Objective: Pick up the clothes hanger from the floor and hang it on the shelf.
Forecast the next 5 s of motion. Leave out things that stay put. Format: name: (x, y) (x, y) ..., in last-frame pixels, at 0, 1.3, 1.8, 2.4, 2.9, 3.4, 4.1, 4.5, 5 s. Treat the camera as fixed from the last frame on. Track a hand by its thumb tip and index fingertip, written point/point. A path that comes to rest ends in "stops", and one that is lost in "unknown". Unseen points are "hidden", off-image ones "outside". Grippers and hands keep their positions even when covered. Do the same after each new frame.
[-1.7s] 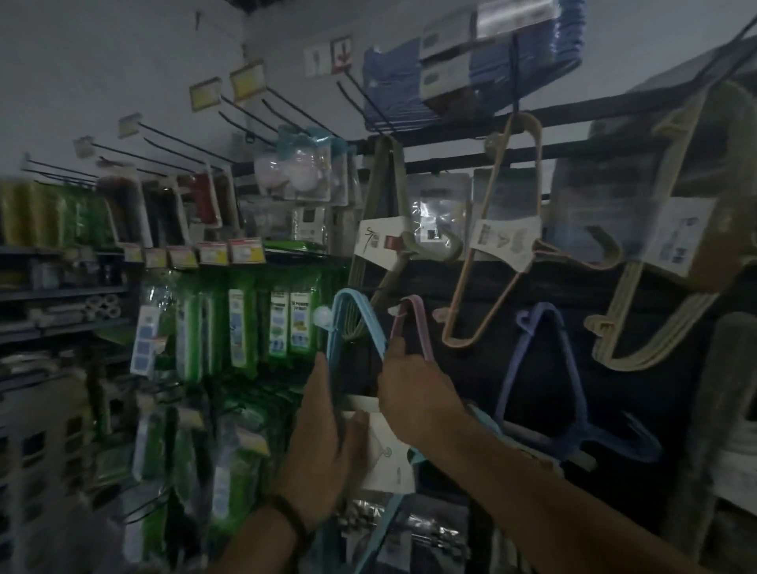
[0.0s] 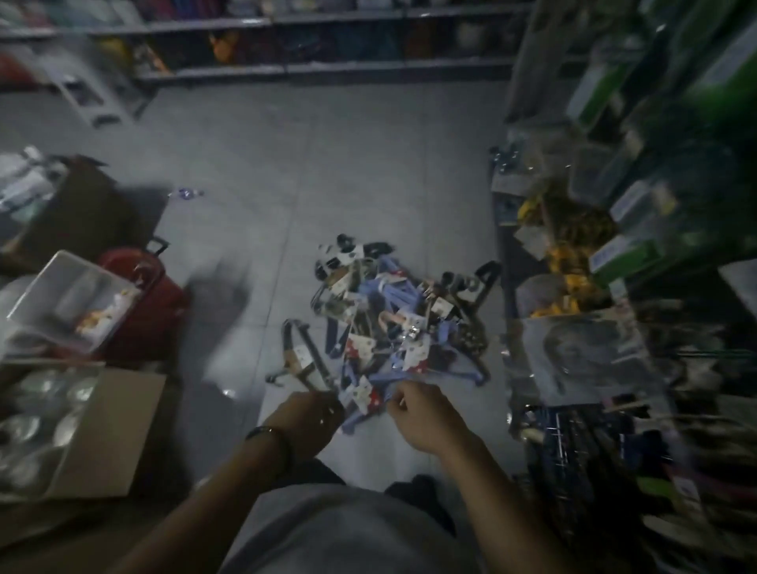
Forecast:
blue hanger bundle with red-white label marked 6.5: (369, 396) (357, 394) (353, 393) (315, 369) (286, 350) (291, 356) (269, 345) (262, 284) (290, 192)
grey hanger bundle with brown-white label: (302, 357) (302, 357) (302, 357) (302, 357) (302, 357) (297, 369) (256, 339) (242, 267) (290, 150)
left hand: (343, 409)/(344, 414) (345, 404)/(338, 398) (332, 392)/(333, 395) (298, 381)/(301, 379) (289, 368)/(289, 373) (298, 369)/(297, 370) (261, 360)/(256, 361) (237, 285)/(229, 271) (235, 147)/(207, 104)
right hand: (393, 400)/(410, 412) (373, 390)/(371, 375) (360, 376)/(361, 376) (313, 345)/(320, 339) (300, 351)/(304, 353) (303, 371)/(307, 372) (281, 351)/(285, 347) (257, 279)/(256, 258) (282, 181)/(315, 168)

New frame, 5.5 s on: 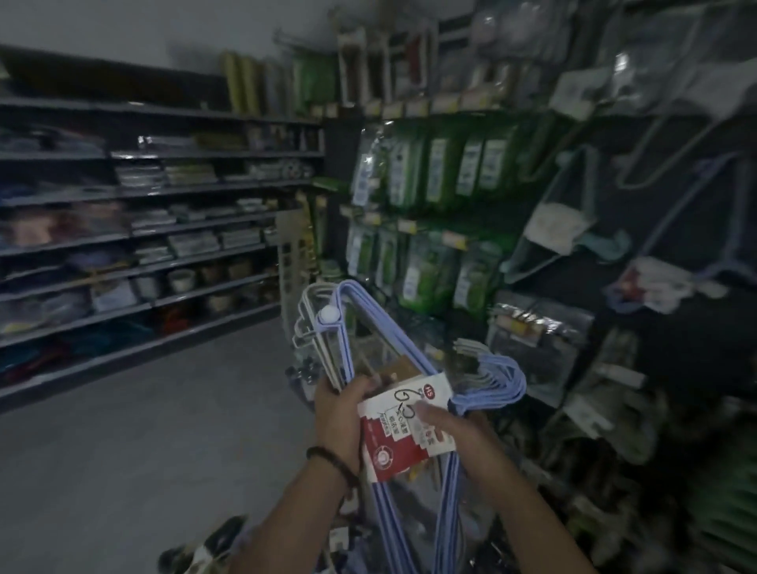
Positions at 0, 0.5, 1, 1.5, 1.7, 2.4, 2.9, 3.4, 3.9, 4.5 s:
blue hanger bundle with red-white label marked 6.5: (405, 426) (620, 397) (698, 358) (717, 290) (711, 279) (696, 255) outside stops
grey hanger bundle with brown-white label: (367, 379) (566, 328) (621, 326) (580, 286) (581, 278) (623, 258) (749, 236) outside outside outside
left hand: (379, 383)/(367, 382) (610, 338)/(577, 325) (634, 261)/(628, 266) (588, 242)/(590, 238) (583, 235)/(595, 225) (645, 197)/(652, 206) outside outside outside outside
right hand: (406, 410)/(414, 405) (641, 318)/(660, 327) (735, 278)/(743, 295) outside outside (741, 206)/(742, 203) outside outside outside outside

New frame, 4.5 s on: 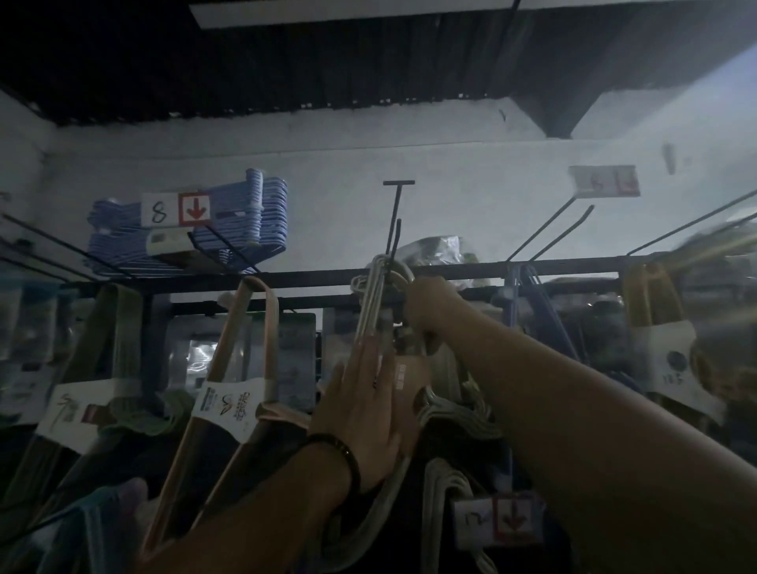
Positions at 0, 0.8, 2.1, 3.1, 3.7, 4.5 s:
grey hanger bundle with brown-white label: (400, 396) (392, 434) hidden hidden hidden hidden
left hand: (403, 422)/(391, 343) outside/(292, 562) unknown
right hand: (413, 304)/(420, 308) (322, 399)/(353, 406) unknown

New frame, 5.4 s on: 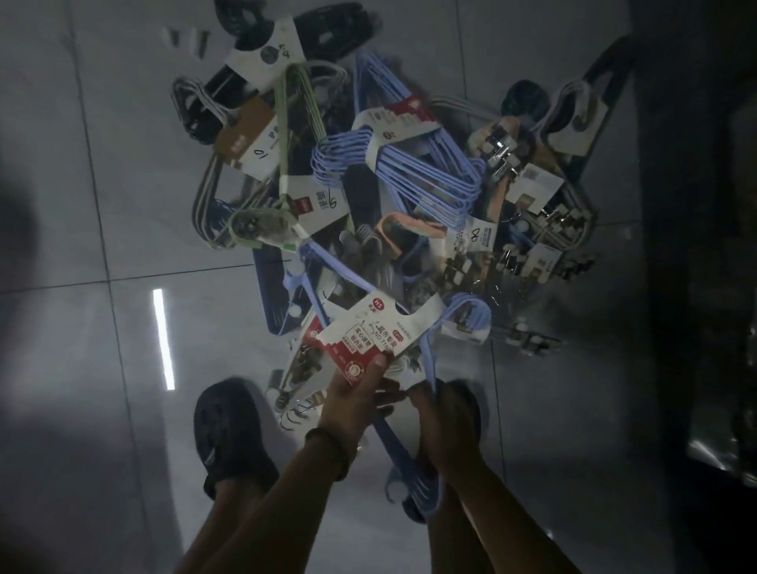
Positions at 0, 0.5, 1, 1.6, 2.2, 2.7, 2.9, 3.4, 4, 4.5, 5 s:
blue hanger bundle with red-white label: (367, 337) (363, 354) (366, 367) (378, 358) (368, 356) (362, 356) (359, 362) (337, 380) (298, 349) (309, 371) (340, 346)
metal clip hanger pack with white tag: (479, 325) (468, 318) (455, 309) (449, 310) (454, 310) (436, 318) (437, 320) (421, 316) (483, 327) (528, 271) (528, 271)
left hand: (381, 357)/(385, 357) (342, 322)/(339, 321) (332, 346)/(334, 343) (318, 345)/(349, 340) (326, 335)/(343, 339) (350, 351)/(351, 349) (349, 358)/(353, 353) (317, 375)/(340, 380) (283, 337)/(308, 337) (297, 347)/(306, 344) (332, 321)/(298, 306)
right hand: (406, 379)/(410, 393) (415, 393)/(418, 405) (388, 322)/(405, 333) (362, 365)/(391, 359) (444, 379)/(455, 390) (423, 387)/(430, 403) (444, 346)/(452, 333) (410, 315)/(426, 293) (458, 296)/(493, 316) (447, 288)/(427, 300) (399, 345)/(395, 351)

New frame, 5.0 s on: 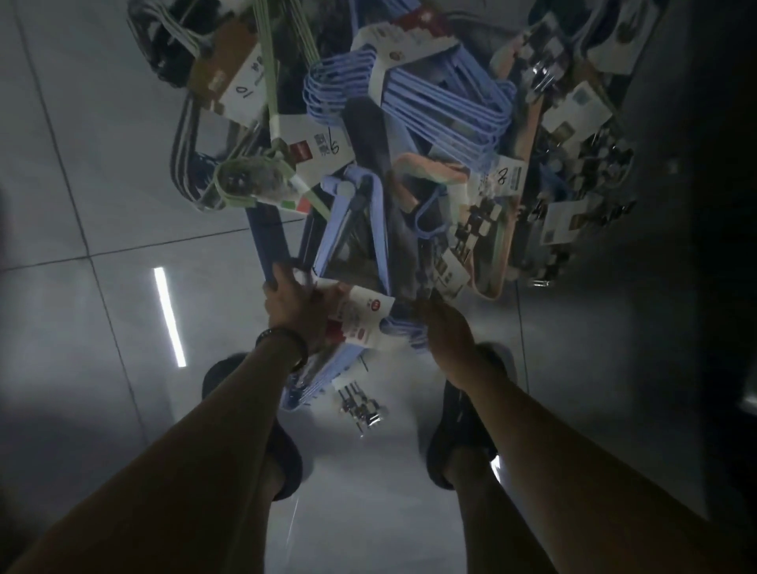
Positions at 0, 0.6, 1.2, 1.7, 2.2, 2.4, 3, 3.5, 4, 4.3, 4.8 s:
blue hanger bundle with red-white label: (355, 315) (366, 335) (435, 399) hidden hidden hidden hidden hidden hidden hidden hidden
pale grey hanger bundle with red-white label: (325, 302) (328, 310) (317, 469) hidden hidden hidden hidden hidden hidden hidden hidden
left hand: (344, 287)/(304, 272) (367, 304)/(327, 289) (453, 443)/(394, 338) unknown
right hand: (421, 310)/(415, 317) (368, 251)/(370, 269) (610, 182)/(577, 320) unknown

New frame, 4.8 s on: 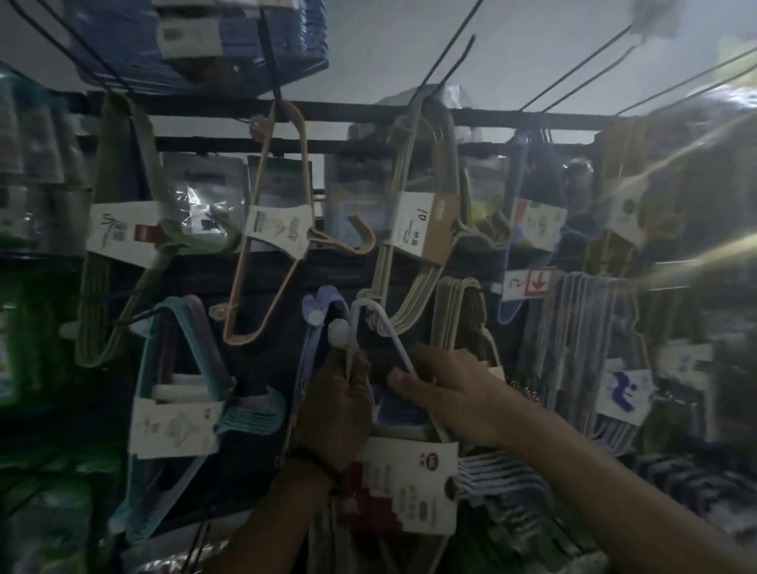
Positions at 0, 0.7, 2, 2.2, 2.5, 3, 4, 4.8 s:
pale grey hanger bundle with red-white label: (396, 485) (212, 480) (165, 434) (165, 434) hidden hidden hidden hidden
left hand: (360, 356)/(353, 330) (149, 416)/(99, 385) outside unknown
right hand: (385, 373)/(410, 389) (229, 380)/(214, 342) outside outside unknown

